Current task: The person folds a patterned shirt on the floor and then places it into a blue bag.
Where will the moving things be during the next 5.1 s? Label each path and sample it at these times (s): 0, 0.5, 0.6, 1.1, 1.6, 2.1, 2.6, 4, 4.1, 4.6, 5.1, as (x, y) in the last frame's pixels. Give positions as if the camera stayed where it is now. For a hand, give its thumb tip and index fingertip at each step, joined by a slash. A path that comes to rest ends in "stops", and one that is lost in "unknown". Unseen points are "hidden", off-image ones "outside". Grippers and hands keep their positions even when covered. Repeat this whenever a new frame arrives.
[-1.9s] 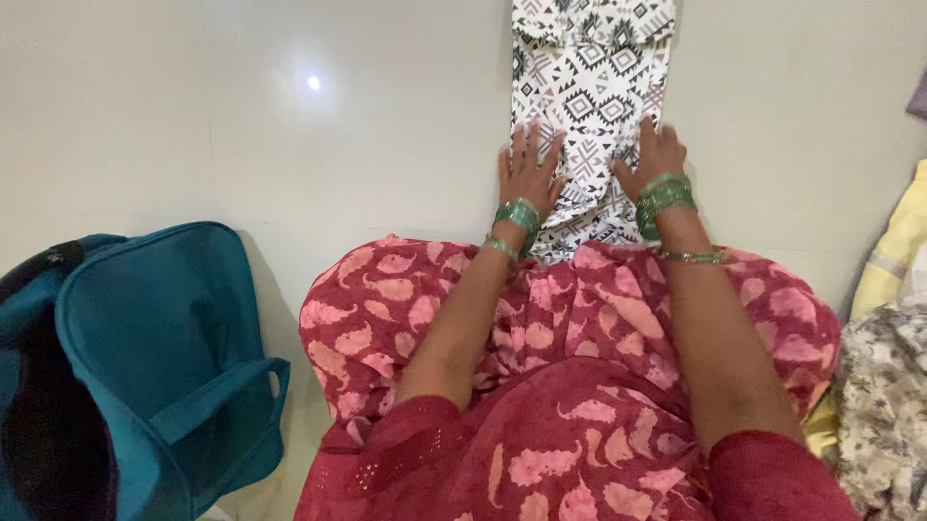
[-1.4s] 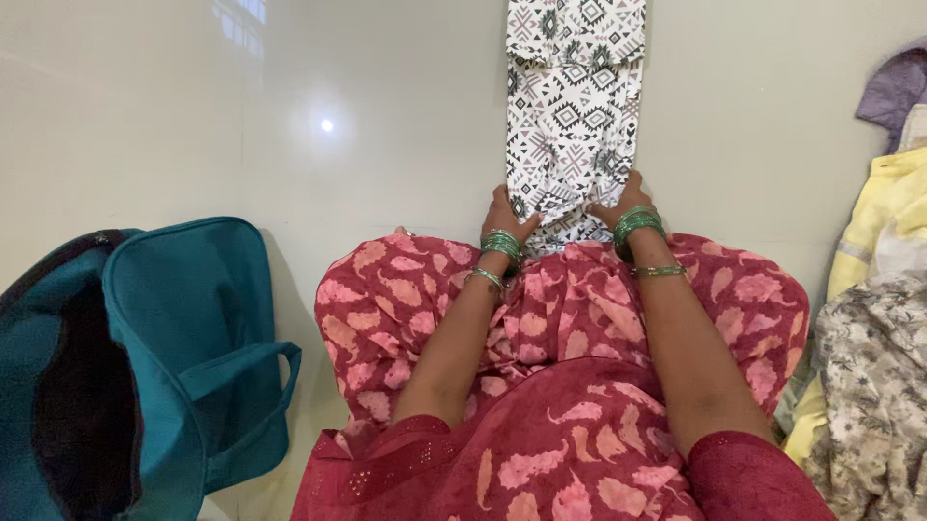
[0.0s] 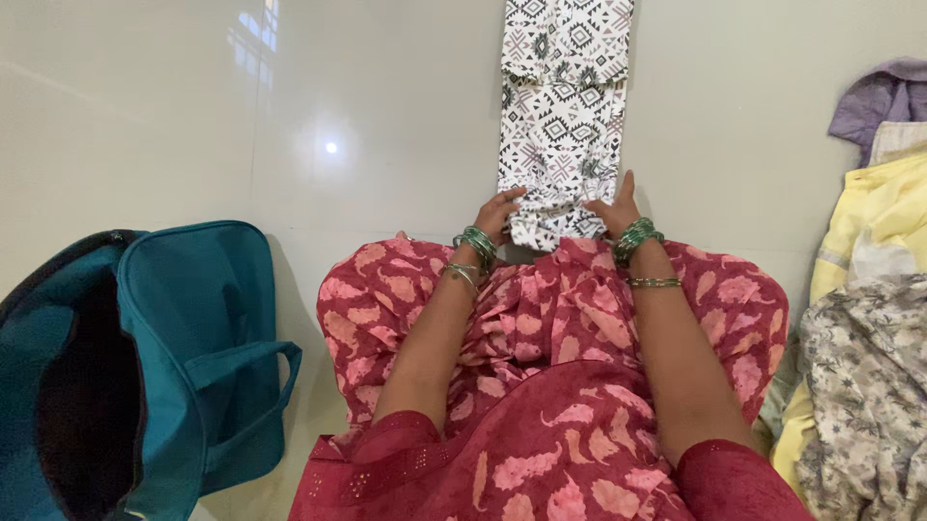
white patterned shirt: (563, 124) (561, 127) (561, 128) (564, 128) (560, 131) (561, 118) (558, 147) (541, 170) (541, 170) (533, 165) (533, 165)
left hand: (515, 207)/(525, 194) (494, 217)/(510, 198) (495, 221)/(514, 199) (499, 219)/(526, 207) (496, 227)/(539, 203) (502, 206)/(500, 199) (504, 117)/(500, 130) (497, 210)/(479, 200) (501, 210)/(477, 196) (539, 202)/(518, 175) (538, 198)/(511, 165)
right hand: (583, 205)/(628, 175) (579, 213)/(621, 172) (579, 211)/(620, 171) (585, 211)/(588, 173) (616, 211)/(571, 176) (593, 195)/(577, 178) (612, 137)/(610, 132) (586, 215)/(615, 170) (585, 215)/(616, 169) (576, 193)/(576, 166) (547, 152)/(559, 127)

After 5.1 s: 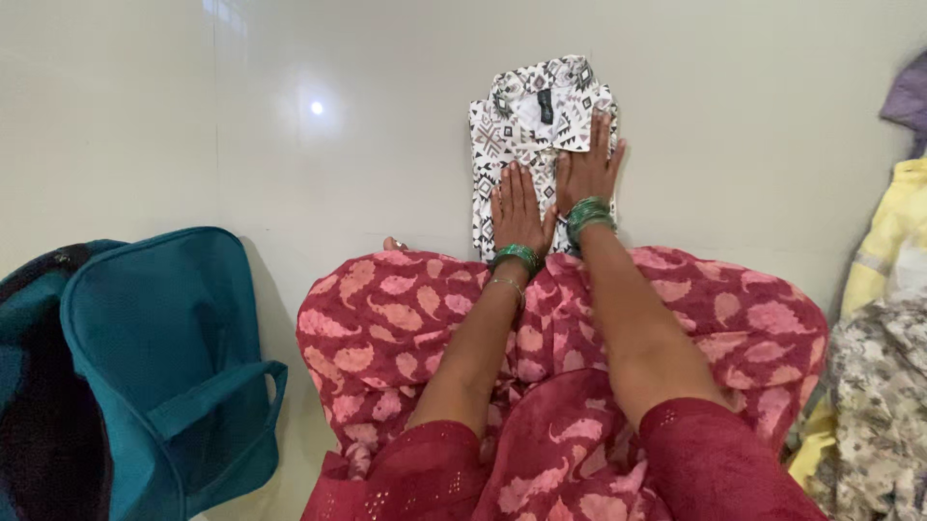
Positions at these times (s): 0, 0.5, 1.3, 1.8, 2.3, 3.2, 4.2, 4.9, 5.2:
left hand: (551, 204)/(520, 167) (552, 202)/(522, 165) (512, 148)/(486, 111) (506, 135)/(480, 103) (543, 176)/(509, 146) (537, 172)/(510, 145) (533, 167)/(510, 138) stops
right hand: (563, 150)/(578, 118) (566, 131)/(595, 93) (555, 146)/(561, 124) (558, 149)/(563, 124) (549, 141)/(568, 106) (551, 138)/(567, 108) (538, 149)/(557, 118) (539, 152)/(561, 116) (549, 122)/(565, 107)

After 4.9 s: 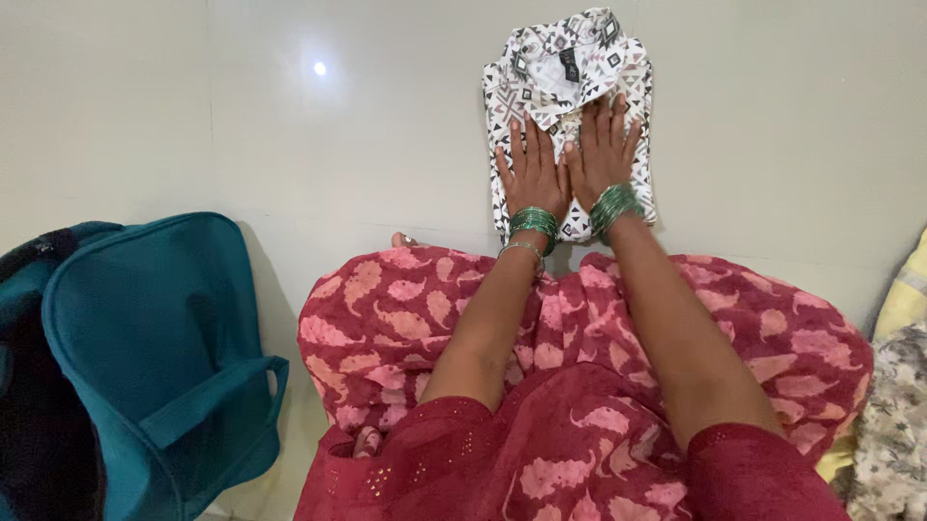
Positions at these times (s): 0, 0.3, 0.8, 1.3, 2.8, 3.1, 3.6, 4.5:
left hand: (562, 154)/(539, 123) (566, 154)/(540, 121) (564, 155)/(538, 124) (565, 155)/(537, 123) (601, 207)/(563, 164) (597, 227)/(594, 204) (530, 124)/(517, 82) (529, 130)/(515, 87)
right hand: (568, 138)/(594, 99) (581, 106)/(599, 88) (582, 122)/(615, 83) (596, 107)/(603, 80) (554, 135)/(545, 89) (541, 150)/(512, 126) (544, 127)/(521, 116) (617, 107)/(653, 61)

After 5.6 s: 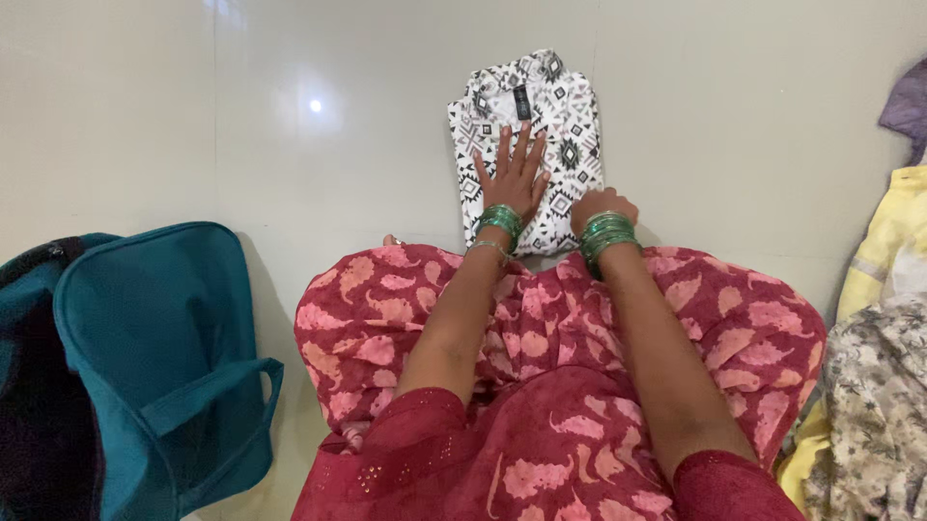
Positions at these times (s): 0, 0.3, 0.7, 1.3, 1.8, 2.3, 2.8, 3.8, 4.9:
white patterned shirt: (527, 155) (528, 156) (528, 156) (528, 156) (541, 162) (595, 174) (585, 200) (567, 202) (567, 200)
teal blue duffel bag: (120, 373) (120, 373) (120, 373) (120, 373) (120, 373) (120, 373) (120, 373) (120, 373) (104, 384)
left hand: (547, 173)/(541, 134) (541, 176)/(540, 138) (542, 176)/(540, 138) (540, 166)/(516, 123) (535, 164)/(508, 126) (529, 208)/(502, 167) (515, 213)/(472, 181) (504, 191)/(472, 177) (132, 243)/outside
right hand: (580, 200)/(597, 199) (543, 145)/(562, 109) (550, 108)/(574, 71) (553, 150)/(566, 110) (555, 149)/(569, 107) (626, 168)/(662, 143) (642, 203)/(650, 193) (624, 196)/(645, 185) (618, 206)/(626, 186)

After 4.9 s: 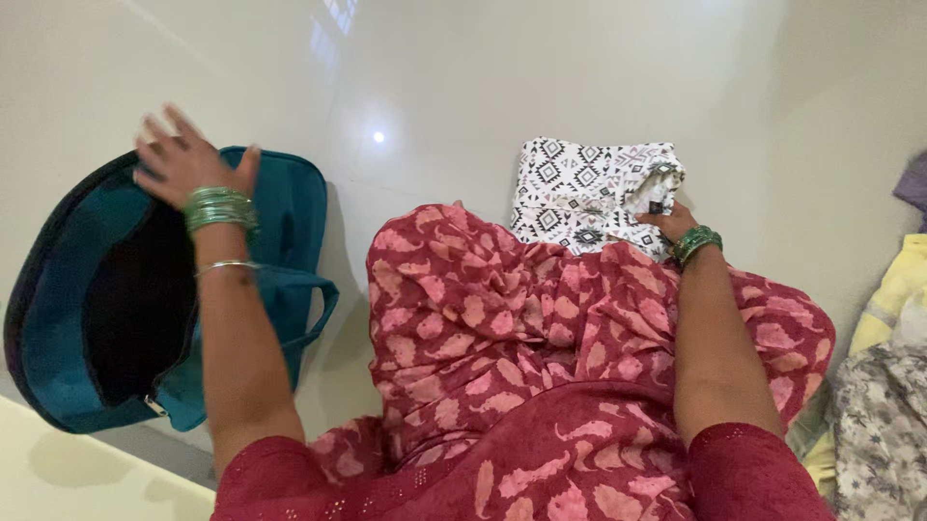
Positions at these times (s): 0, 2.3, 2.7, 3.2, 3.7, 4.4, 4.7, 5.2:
white patterned shirt: (595, 197) hidden (533, 131) (535, 137) (537, 135) (538, 136) (536, 132) (548, 127)
teal blue duffel bag: (171, 287) (520, 127) (525, 123) (522, 127) (529, 128) (529, 128) (529, 128) (536, 122)
left hand: (259, 152)/(175, 110) (598, 223)/(599, 194) (590, 243)/(589, 205) (574, 208)/(577, 200) (544, 171)/(531, 118) (536, 192)/(533, 120) stops

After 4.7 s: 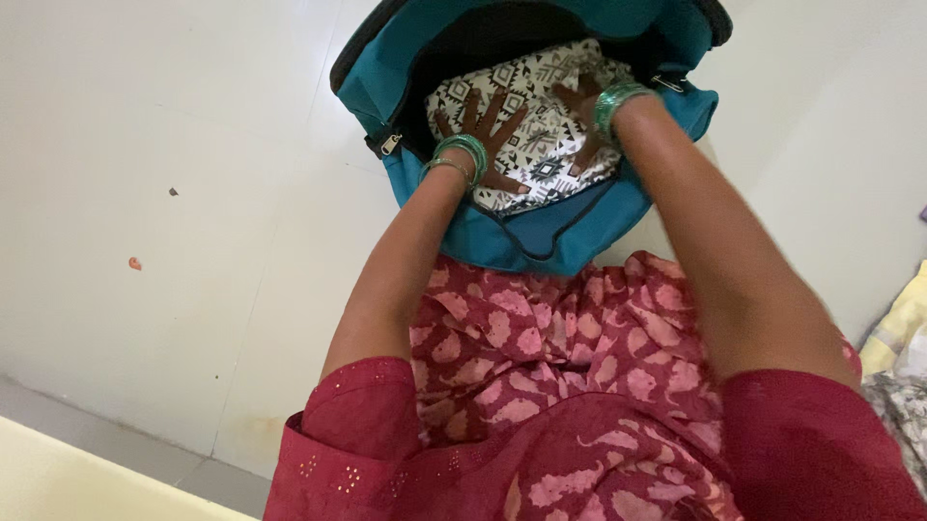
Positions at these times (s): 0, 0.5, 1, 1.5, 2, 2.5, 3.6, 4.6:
white patterned shirt: (530, 124) (545, 123) (548, 129) (554, 130) (562, 137) (558, 135) (569, 137) (241, 213)
teal blue duffel bag: (527, 123) (534, 124) (537, 130) (544, 136) (554, 138) (562, 130) (579, 117) (196, 203)
left hand: (521, 199)/(524, 110) (520, 196)/(529, 108) (554, 161)/(549, 92) (566, 187)/(584, 115) (554, 210)/(589, 128) (511, 212)/(546, 114) unknown
right hand: (580, 169)/(571, 99) (630, 177)/(649, 155) (609, 214)/(642, 183) (604, 243)/(619, 210) (621, 255)/(623, 242) (624, 182)/(587, 118) (557, 277)/(519, 218) (306, 278)/(298, 282)

